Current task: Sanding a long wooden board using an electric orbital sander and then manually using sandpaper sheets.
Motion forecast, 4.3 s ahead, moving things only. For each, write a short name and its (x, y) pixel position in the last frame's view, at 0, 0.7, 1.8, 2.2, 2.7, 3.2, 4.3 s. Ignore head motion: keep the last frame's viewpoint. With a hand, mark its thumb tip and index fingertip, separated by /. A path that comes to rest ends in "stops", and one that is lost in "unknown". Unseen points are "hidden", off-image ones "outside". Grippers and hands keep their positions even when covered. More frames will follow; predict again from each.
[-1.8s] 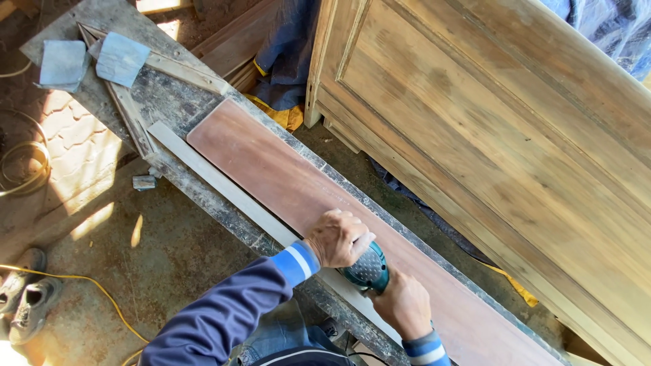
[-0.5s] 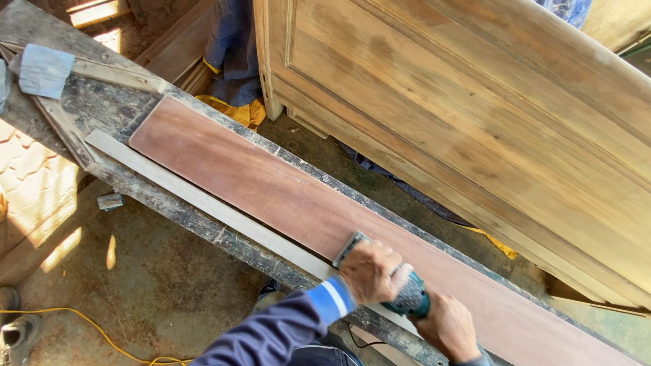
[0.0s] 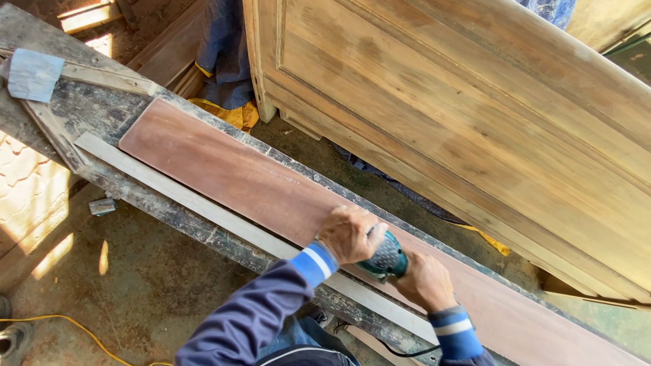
teal electric orbital sander: (379, 254) (506, 315) (359, 230) (264, 192) (313, 218) (381, 274) (361, 269)
left hand: (382, 225)/(372, 227) (536, 306)/(514, 302) (355, 198)/(345, 204) (255, 156)/(251, 166) (310, 181)/(302, 187) (389, 251)/(378, 253) (358, 240)/(360, 236)
right hand: (391, 278)/(396, 257) (518, 351)/(526, 334) (371, 252)/(383, 235) (283, 214)/(291, 191) (323, 242)/(334, 220) (400, 306)/(408, 285) (376, 303)/(378, 290)

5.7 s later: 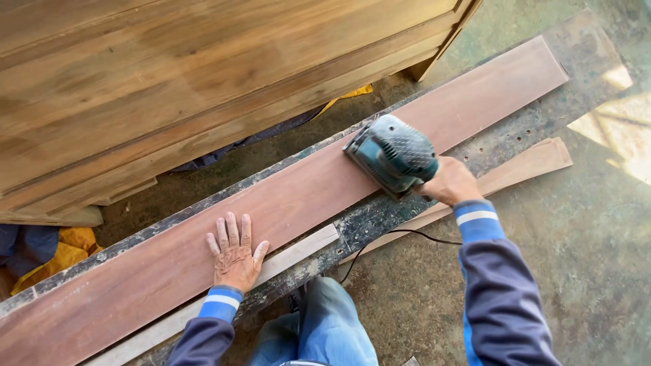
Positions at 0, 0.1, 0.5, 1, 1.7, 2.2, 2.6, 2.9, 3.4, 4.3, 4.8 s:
teal electric orbital sander: (393, 156) (374, 163) (321, 194) (435, 163) (388, 202) (302, 254) (365, 197) (434, 140) (453, 116) (352, 161) (463, 105)
left hand: (266, 247)/(245, 217) (267, 247)/(244, 217) (297, 190)/(264, 163) (444, 137)/(429, 150) (380, 188)/(369, 198) (275, 247)/(277, 251) (345, 181)/(342, 192) (433, 117)/(423, 134) (459, 88)/(447, 102) (330, 140)/(327, 156) (467, 73)/(454, 94)
right hand: (414, 187)/(425, 179) (395, 191)/(409, 180) (353, 206)/(351, 190) (461, 175)/(460, 158) (416, 204)/(412, 184) (334, 241)/(320, 230) (393, 198)/(380, 182) (460, 153)/(458, 137) (479, 130)/(477, 116) (378, 164)/(363, 150) (489, 121)/(485, 107)

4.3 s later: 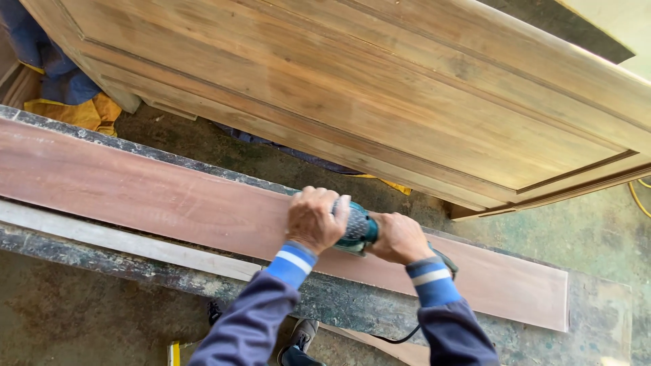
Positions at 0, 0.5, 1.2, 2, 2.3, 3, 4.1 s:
teal electric orbital sander: (349, 227) (478, 268) (464, 253) (236, 190) (209, 203) (384, 291) (275, 269)
left hand: (345, 197)/(334, 206) (498, 247)/(475, 253) (478, 228)/(460, 232) (214, 152)/(213, 166) (184, 165)/(183, 176) (382, 271)/(366, 277) (256, 245)/(250, 245)
right hand: (367, 248)/(367, 226) (491, 302)/(498, 287) (483, 281)/(491, 266) (262, 215)/(267, 193) (238, 225)/(243, 200) (403, 322)/(415, 308) (300, 296)/(315, 274)

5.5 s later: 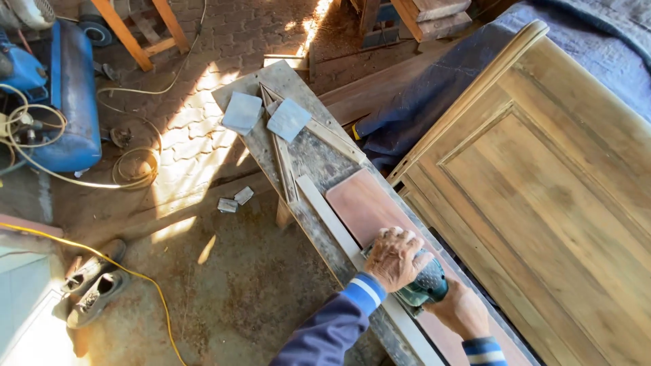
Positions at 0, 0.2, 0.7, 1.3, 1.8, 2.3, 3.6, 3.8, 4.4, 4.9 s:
teal electric orbital sander: (419, 282) (387, 236) (348, 197) (433, 257) (506, 352) (467, 272) outside outside outside (500, 345)
left hand: (431, 253)/(417, 242) (397, 208)/(386, 203) (351, 179)/(347, 174) (450, 243)/(442, 240) (543, 340)/(520, 327) (490, 248)/(469, 246) (427, 289)/(433, 257) (426, 293)/(434, 262) (486, 312)/(482, 288) (514, 326)/(512, 314)
right hand: (425, 301)/(436, 286) (393, 259)/(403, 248) (353, 220)/(360, 212) (431, 289)/(436, 278) outside (465, 299)/(472, 289) outside outside outside outside

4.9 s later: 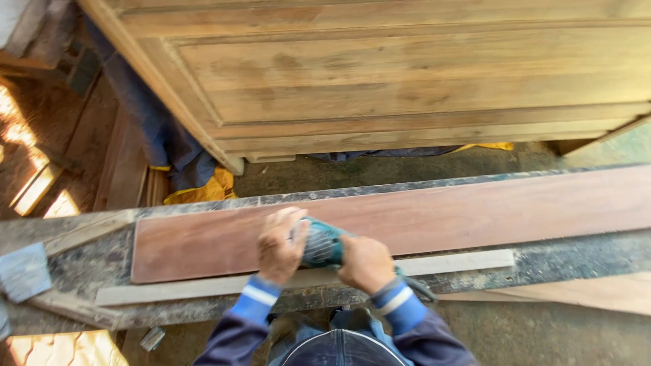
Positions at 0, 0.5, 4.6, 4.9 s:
teal electric orbital sander: (316, 243) (389, 244) hidden hidden
light blue sandpaper sheet: (22, 272) hidden (43, 239) (193, 258)
light blue sandpaper sheet: hidden hidden (292, 231) (267, 251)
left hand: (305, 223)/(302, 212) (285, 248)/(268, 227) (44, 267)/(43, 255) (194, 284)/(199, 265)
right hand: (347, 264)/(344, 247) (422, 277)/(418, 249) (306, 270)/(307, 247) (272, 275)/(269, 250)

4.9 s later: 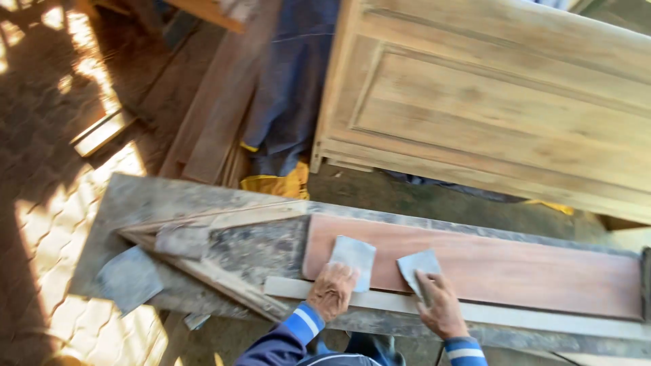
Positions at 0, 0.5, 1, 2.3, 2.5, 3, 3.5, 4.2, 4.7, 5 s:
light blue sandpaper sheet: (351, 262) (374, 243) (411, 246) (391, 240) (393, 239) (394, 241) (397, 238) (396, 239) (495, 284) (560, 298)
light blue sandpaper sheet: (419, 271) (485, 278) (538, 302) (488, 261) (552, 250) (568, 266) (552, 270) (630, 307) (647, 304) (641, 301)
left hand: (350, 289)/(359, 271) (384, 269)/(390, 242) (411, 274)/(428, 252) (394, 261)/(405, 248) (395, 260)/(406, 247) (394, 267)/(410, 249) (396, 265)/(413, 247) (397, 267)/(412, 246) (487, 306)/(515, 297) (543, 309)/(572, 305)
right hand: (417, 296)/(418, 271) (481, 299)/(478, 271) (532, 317)/(533, 297) (498, 268)/(505, 250) (538, 265)/(542, 244) (555, 275)/(560, 258) (540, 279)/(546, 260) (596, 304)/(595, 294) (622, 304)/(631, 294) (620, 306)/(630, 294)

